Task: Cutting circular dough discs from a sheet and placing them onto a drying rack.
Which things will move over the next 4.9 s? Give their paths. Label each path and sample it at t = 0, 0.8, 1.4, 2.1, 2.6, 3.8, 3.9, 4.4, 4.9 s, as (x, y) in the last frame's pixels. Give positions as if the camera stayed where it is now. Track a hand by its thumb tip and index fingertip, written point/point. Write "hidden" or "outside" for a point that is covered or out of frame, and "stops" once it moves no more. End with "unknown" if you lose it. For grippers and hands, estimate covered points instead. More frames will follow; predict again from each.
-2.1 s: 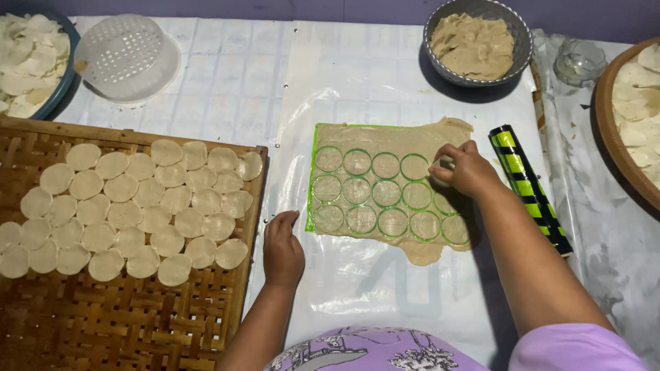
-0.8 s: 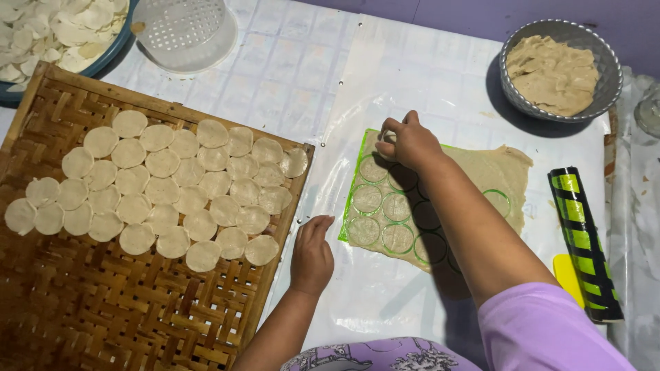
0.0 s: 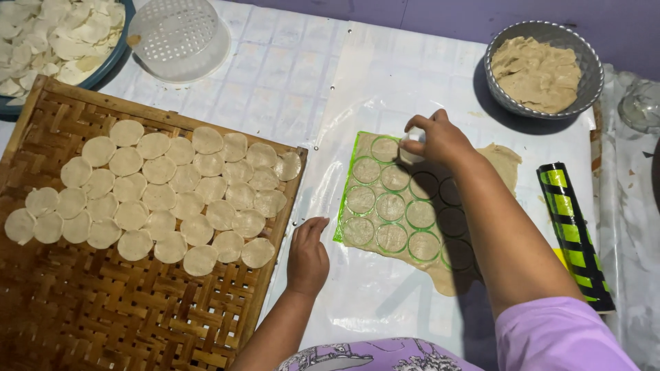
clear plastic ring cutter: (411, 147) (410, 154) (449, 160) (442, 161) (489, 144) (490, 167) (516, 175) (563, 206) (558, 212)
yellow plastic spatula: (560, 257) (560, 257) (560, 257) (560, 257) (560, 257) (560, 257) (560, 257) (560, 257) (568, 278)
right hand: (404, 144)/(409, 132) (398, 152)/(408, 143) (439, 157)/(445, 146) (431, 160)/(439, 152) (483, 138)/(489, 127) (488, 156)/(492, 148) (519, 161)/(527, 154) (551, 206)/(582, 185) (563, 309)/(576, 298)

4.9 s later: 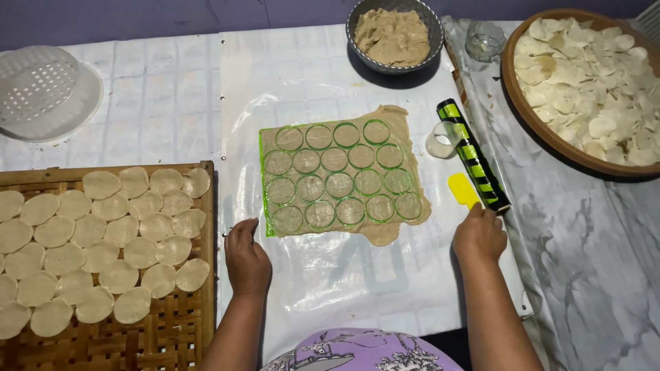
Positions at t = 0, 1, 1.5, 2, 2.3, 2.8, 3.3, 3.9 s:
yellow plastic spatula: (465, 193) (453, 224) (420, 247) (377, 266) (372, 249) (351, 250) (399, 261) (444, 233)
strip of excess dough trimmings: (381, 234) (381, 234) (381, 234) (345, 256) (346, 243) (324, 246) (378, 252) (427, 216)
right hand: (473, 220)/(480, 208) (469, 241)/(459, 228) (439, 261)/(429, 252) (397, 280)/(387, 267) (392, 262)/(383, 253) (370, 262)/(359, 253) (419, 279)/(411, 263) (458, 253)/(454, 241)

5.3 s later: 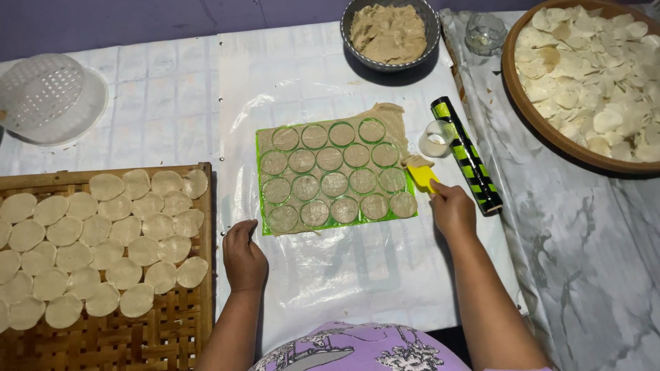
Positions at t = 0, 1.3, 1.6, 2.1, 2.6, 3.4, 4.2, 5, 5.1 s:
yellow plastic spatula: (424, 177) (414, 105) (405, 137) (408, 117) (391, 108) (380, 94) (386, 167) (322, 227) (328, 232)
strip of excess dough trimmings: (416, 161) (384, 113) (386, 116) (383, 102) (371, 97) (352, 104) stops
right hand: (433, 197)/(432, 184) (426, 122)/(420, 113) (413, 147)/(413, 144) (422, 121)/(419, 125) (408, 116)/(401, 111) (400, 116)/(394, 87) (395, 190)/(404, 172) (345, 239)/(339, 222) (352, 247)/(344, 227)

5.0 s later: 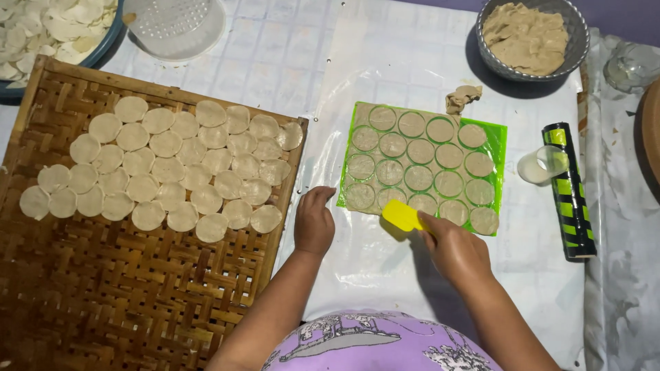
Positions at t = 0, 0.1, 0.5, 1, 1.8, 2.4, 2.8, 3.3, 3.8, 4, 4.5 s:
yellow plastic spatula: (403, 216) (408, 223) (396, 212) (385, 229) (356, 218) (359, 164) (446, 184) (513, 258) (526, 240) (530, 241) (538, 257)
left hand: (320, 209)/(336, 193) (320, 209)/(336, 193) (320, 210)/(335, 194) (318, 209)/(333, 194) (318, 209)/(332, 192) (335, 200)/(327, 184) (330, 201)/(329, 187) (322, 196)/(327, 188) (386, 235)/(392, 224) (418, 266)/(424, 251) (481, 250)/(487, 241)
right hand: (425, 236)/(421, 217) (430, 246)/(426, 224) (414, 235)/(409, 209) (402, 253)/(404, 225) (374, 241)/(372, 215) (376, 201)/(370, 166) (451, 208)/(456, 191) (514, 282)/(523, 265) (528, 269)/(535, 247) (529, 269)/(548, 241) (543, 283)/(557, 256)

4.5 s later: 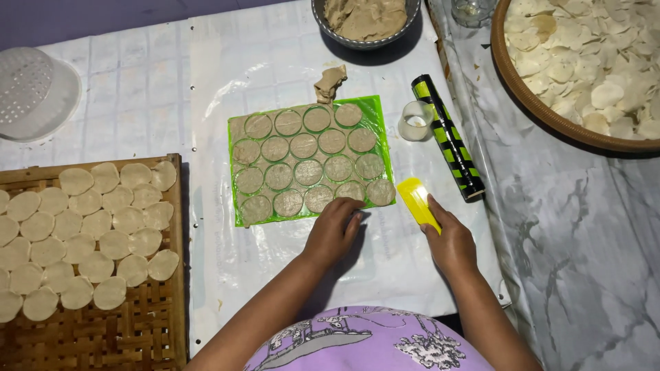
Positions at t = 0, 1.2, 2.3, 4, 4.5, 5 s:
yellow plastic spatula: (418, 204) (421, 206) (411, 207) hidden hidden (335, 198)
round dough disc: (381, 192) (388, 191) (383, 187) outside (10, 184) outside
left hand: (360, 218)/(364, 206) (388, 205)/(387, 189) (391, 198)/(383, 197) outside (8, 176)/(7, 171) outside

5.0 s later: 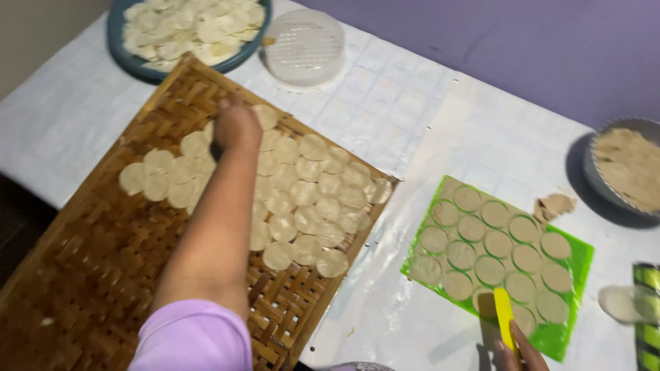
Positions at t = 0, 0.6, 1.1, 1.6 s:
yellow plastic spatula: (504, 316) (577, 369) (569, 355) (588, 340)
round dough disc: (552, 307) (552, 307) (552, 307) (566, 312)
left hand: (250, 109)/(238, 100) (404, 287)/(410, 265) (403, 293)/(409, 274) (398, 274)/(409, 275)
right hand: (503, 351)/(515, 331) outside outside/(578, 370) (584, 370)/(594, 356)

